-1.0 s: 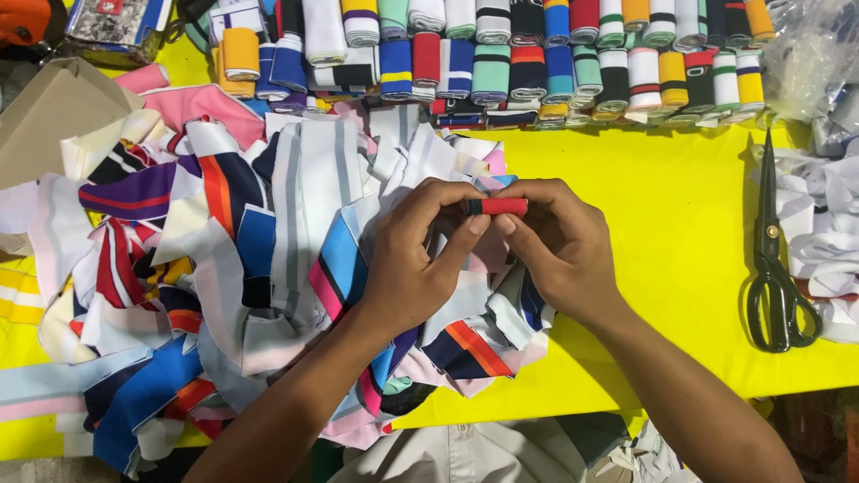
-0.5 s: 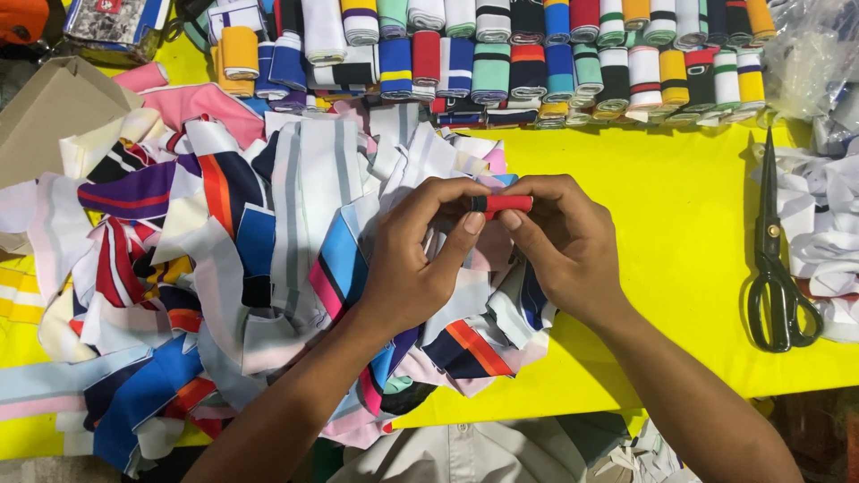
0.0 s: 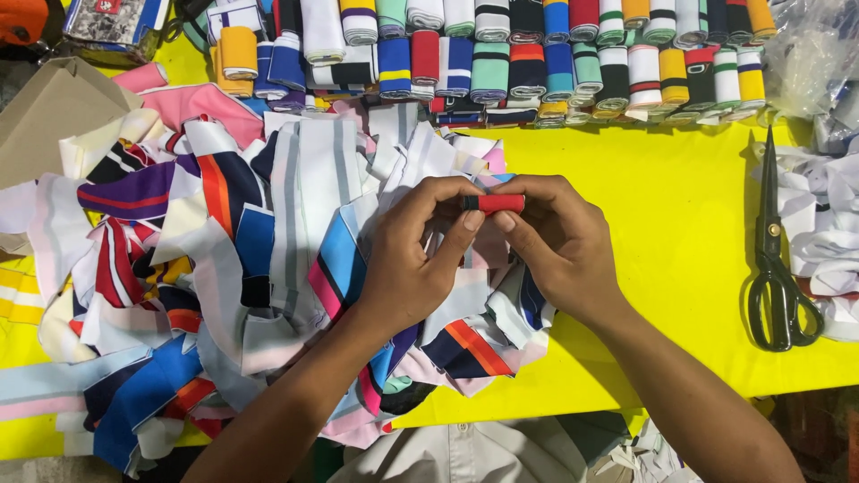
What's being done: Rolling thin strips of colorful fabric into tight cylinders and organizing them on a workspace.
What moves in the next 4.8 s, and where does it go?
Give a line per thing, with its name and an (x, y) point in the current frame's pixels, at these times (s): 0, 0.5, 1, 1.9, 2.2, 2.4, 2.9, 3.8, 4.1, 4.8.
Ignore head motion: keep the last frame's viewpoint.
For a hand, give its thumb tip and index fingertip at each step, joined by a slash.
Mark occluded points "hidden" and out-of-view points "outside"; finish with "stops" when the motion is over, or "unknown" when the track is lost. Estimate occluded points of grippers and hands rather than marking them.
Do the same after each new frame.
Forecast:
left hand: (470, 210)/(480, 194) (469, 210)/(482, 188) (469, 211)/(479, 189) (478, 211)/(478, 196) (482, 214)/(479, 196) (475, 206)/(477, 196) (470, 207)/(471, 191) (442, 200)/(471, 177) (474, 214)/(472, 195) (477, 219)/(471, 197)
right hand: (508, 219)/(504, 187) (504, 215)/(500, 189) (510, 220)/(493, 206) (498, 214)/(494, 184) (506, 206)/(501, 184) (500, 215)/(499, 181) (502, 216)/(501, 182) (521, 214)/(511, 199) (512, 213)/(524, 178) (501, 213)/(500, 181)

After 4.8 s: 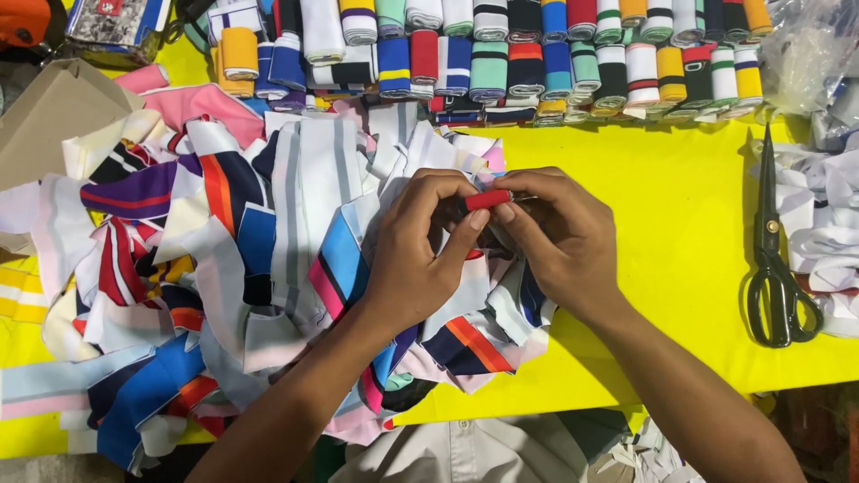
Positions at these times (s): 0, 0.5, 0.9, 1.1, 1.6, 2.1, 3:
red fabric roll with black edge: (485, 200) (456, 91) (437, 59) (435, 58) (440, 60) (428, 68) (428, 68)
bunch of loose multicolored fabric strips: (342, 260) (342, 260) (342, 260) (342, 260) (342, 260) (342, 260) (291, 217)
left hand: (480, 217)/(473, 195) (455, 195)/(450, 163) (443, 159)/(441, 94) (444, 151)/(437, 94) (445, 148)/(436, 73) (381, 133)/(413, 134) (325, 221)/(223, 134)
right hand: (502, 211)/(502, 180) (474, 80)/(477, 54) (456, 48)/(453, 38) (451, 39)/(453, 39) (449, 87)/(445, 55) (415, 228)/(417, 178) (397, 268)/(399, 188)

